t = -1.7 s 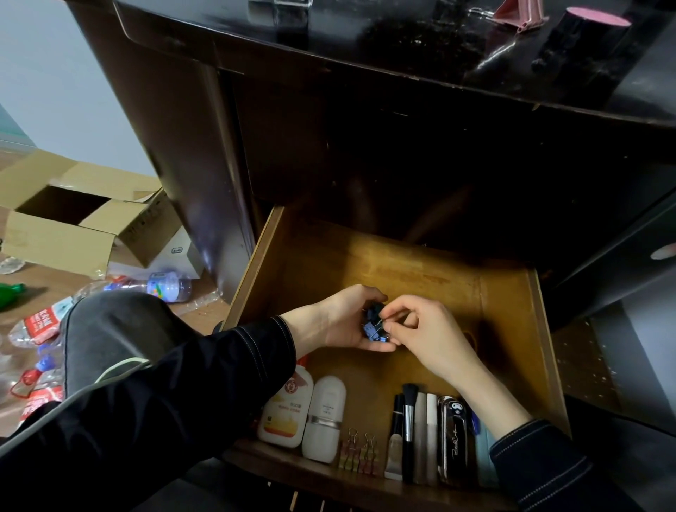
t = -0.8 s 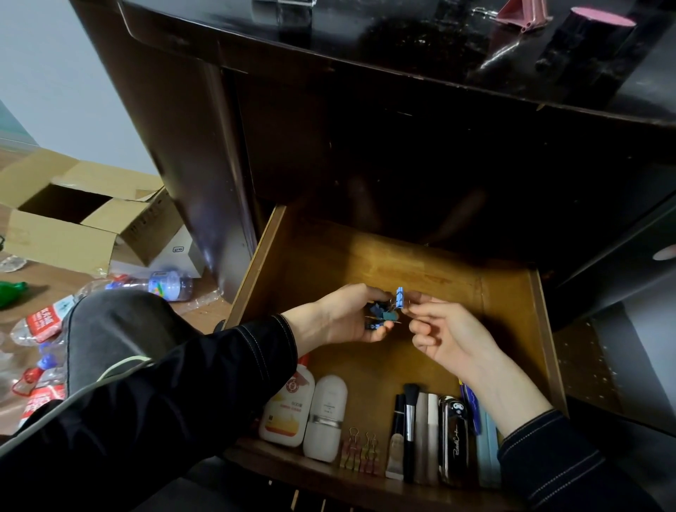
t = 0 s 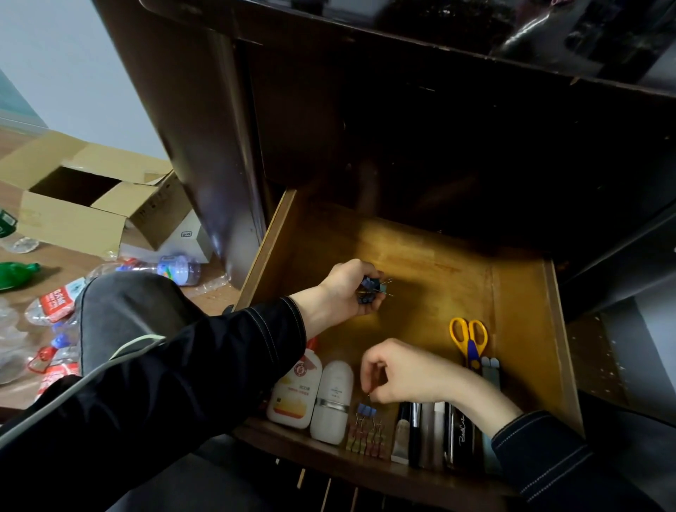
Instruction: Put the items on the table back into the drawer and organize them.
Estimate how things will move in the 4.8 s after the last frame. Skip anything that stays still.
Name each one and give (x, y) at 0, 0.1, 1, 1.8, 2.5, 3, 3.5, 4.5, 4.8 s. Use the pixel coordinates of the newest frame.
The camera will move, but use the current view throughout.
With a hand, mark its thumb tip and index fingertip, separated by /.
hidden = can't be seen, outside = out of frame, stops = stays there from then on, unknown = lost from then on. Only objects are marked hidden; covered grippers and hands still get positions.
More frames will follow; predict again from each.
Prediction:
small teal binder clip: (380, 287) (381, 288) (380, 288) (399, 358) (380, 423) stops
small teal binder clip: hidden hidden hidden hidden hidden hidden hidden (382, 290) (398, 300)
left hand: (376, 280)/(383, 281) (377, 280)/(382, 281) (381, 281)/(382, 281) (375, 283)/(383, 285) (372, 284)/(383, 284) (372, 283)/(383, 284) (373, 282)/(383, 285) (379, 285)/(386, 285) (396, 291)/(403, 297)
right hand: (373, 396)/(366, 390) (370, 399)/(364, 395) (402, 304)/(401, 306) (403, 347)/(403, 350) (385, 409)/(381, 409) (384, 412)/(381, 413) (356, 404)/(365, 405) (395, 316)/(396, 327) (401, 302)/(400, 295)

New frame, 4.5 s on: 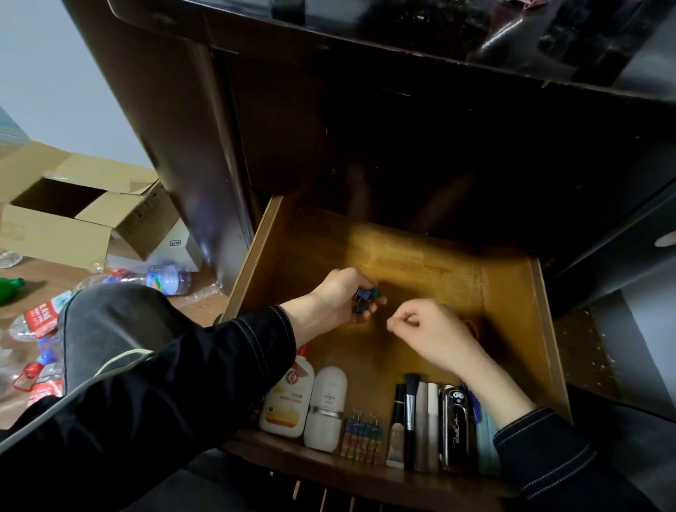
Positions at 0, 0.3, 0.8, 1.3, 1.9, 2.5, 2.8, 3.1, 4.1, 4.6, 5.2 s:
small teal binder clip: (372, 293) (388, 303) (391, 302) (398, 303) (359, 415) stops
small blue binder clip: hidden hidden hidden hidden (362, 291) (365, 289) (379, 306) (384, 312) (384, 382) (377, 418) (375, 421)
small blue binder clip: hidden hidden hidden hidden (357, 302) (360, 305) (370, 320) (370, 327) (356, 309) stops
left hand: (369, 289)/(376, 288) (385, 295)/(393, 300) (388, 297)/(394, 303) (389, 283)/(387, 294) (371, 282)/(370, 282) (363, 276)/(377, 285) (379, 274)/(388, 299) (388, 282)/(392, 308) (370, 290)/(376, 297) stops
right hand: (386, 319)/(387, 330) (391, 305)/(390, 298) (399, 302)/(395, 297) (410, 294)/(405, 295) (360, 399)/(359, 400) (373, 344)/(382, 356) (390, 301)/(390, 293) (382, 315)/(387, 311) (388, 376)/(390, 379) (380, 405)/(378, 406) (377, 408)/(376, 409)

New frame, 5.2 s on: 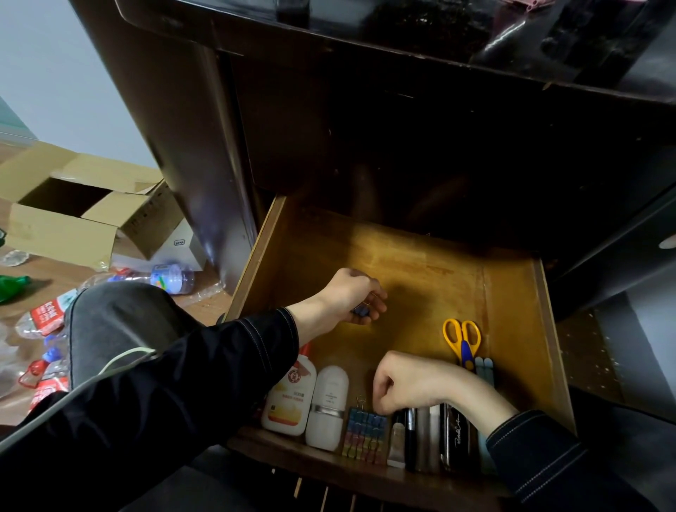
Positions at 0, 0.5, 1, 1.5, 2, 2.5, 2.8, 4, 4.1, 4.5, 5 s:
small blue binder clip: (361, 310) (368, 312) (391, 325) (371, 389) (369, 405) (368, 404) (367, 407) hidden hidden hidden hidden
left hand: (376, 293)/(381, 300) (358, 311)/(386, 300) (384, 330)/(412, 297) (359, 310)/(373, 304) (367, 305)/(371, 308) (367, 305)/(371, 310) (368, 304)/(370, 309) (517, 43)/(519, 68) outside outside outside
right hand: (379, 407)/(378, 409) (384, 333)/(392, 348) (389, 312)/(386, 311) (372, 380)/(377, 383) (370, 397)/(371, 398) (368, 394)/(369, 395) (369, 400)/(370, 400) outside outside outside outside

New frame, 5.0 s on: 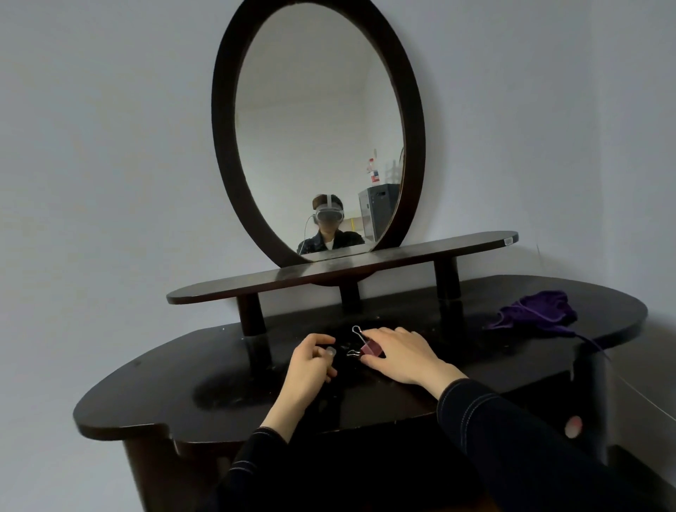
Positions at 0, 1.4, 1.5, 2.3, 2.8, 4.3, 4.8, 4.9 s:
large pink binder clip: (371, 347) outside outside outside outside outside stops
small clear bottle with silver cap: (330, 352) hidden hidden hidden hidden hidden outside outside
left hand: (328, 351)/(334, 345) outside outside outside outside outside outside outside
right hand: (359, 356)/(362, 328) outside outside outside outside outside outside outside

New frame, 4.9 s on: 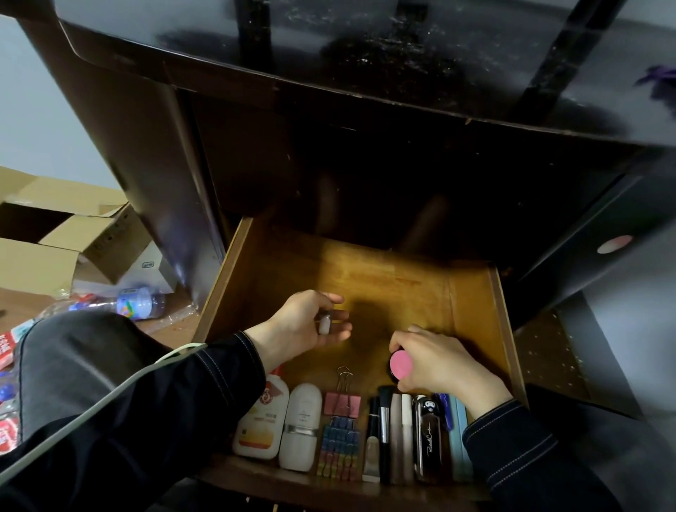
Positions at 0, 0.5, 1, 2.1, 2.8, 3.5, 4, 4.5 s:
round black jar with pink top: (400, 365) (414, 375) stops
small clear bottle with silver cap: (324, 323) (326, 325) (356, 324) (257, 331) (257, 360) stops
wooden drawer: (361, 363) (361, 363) (361, 363) (361, 363) (361, 363) (356, 378) (358, 355) (363, 308)
left hand: (330, 311)/(342, 303) (329, 314)/(345, 305) (351, 337)/(344, 307) (233, 293)/(244, 283) (238, 295)/(245, 287) outside/(343, 485) (355, 467)/(343, 439) (358, 353)/(346, 334)
right hand: (397, 387)/(390, 349) (433, 360)/(408, 356) (358, 335)/(346, 304) (266, 327)/(272, 316) (274, 337)/(272, 330) outside/(400, 491) (398, 467)/(399, 443) (395, 356)/(401, 338)

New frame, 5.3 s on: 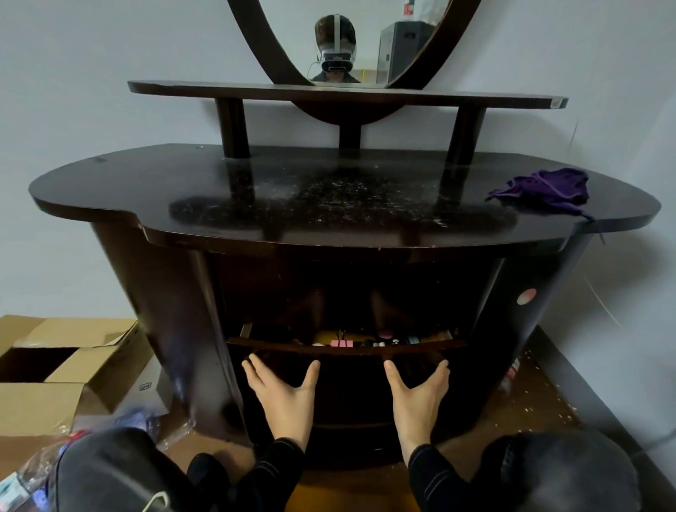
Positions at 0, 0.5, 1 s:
left hand: (318, 363)/(255, 353) (320, 337)/(261, 333) (293, 343)/(284, 351)
right hand: (386, 362)/(445, 359) (380, 338)/(434, 337) (385, 367)/(385, 362)

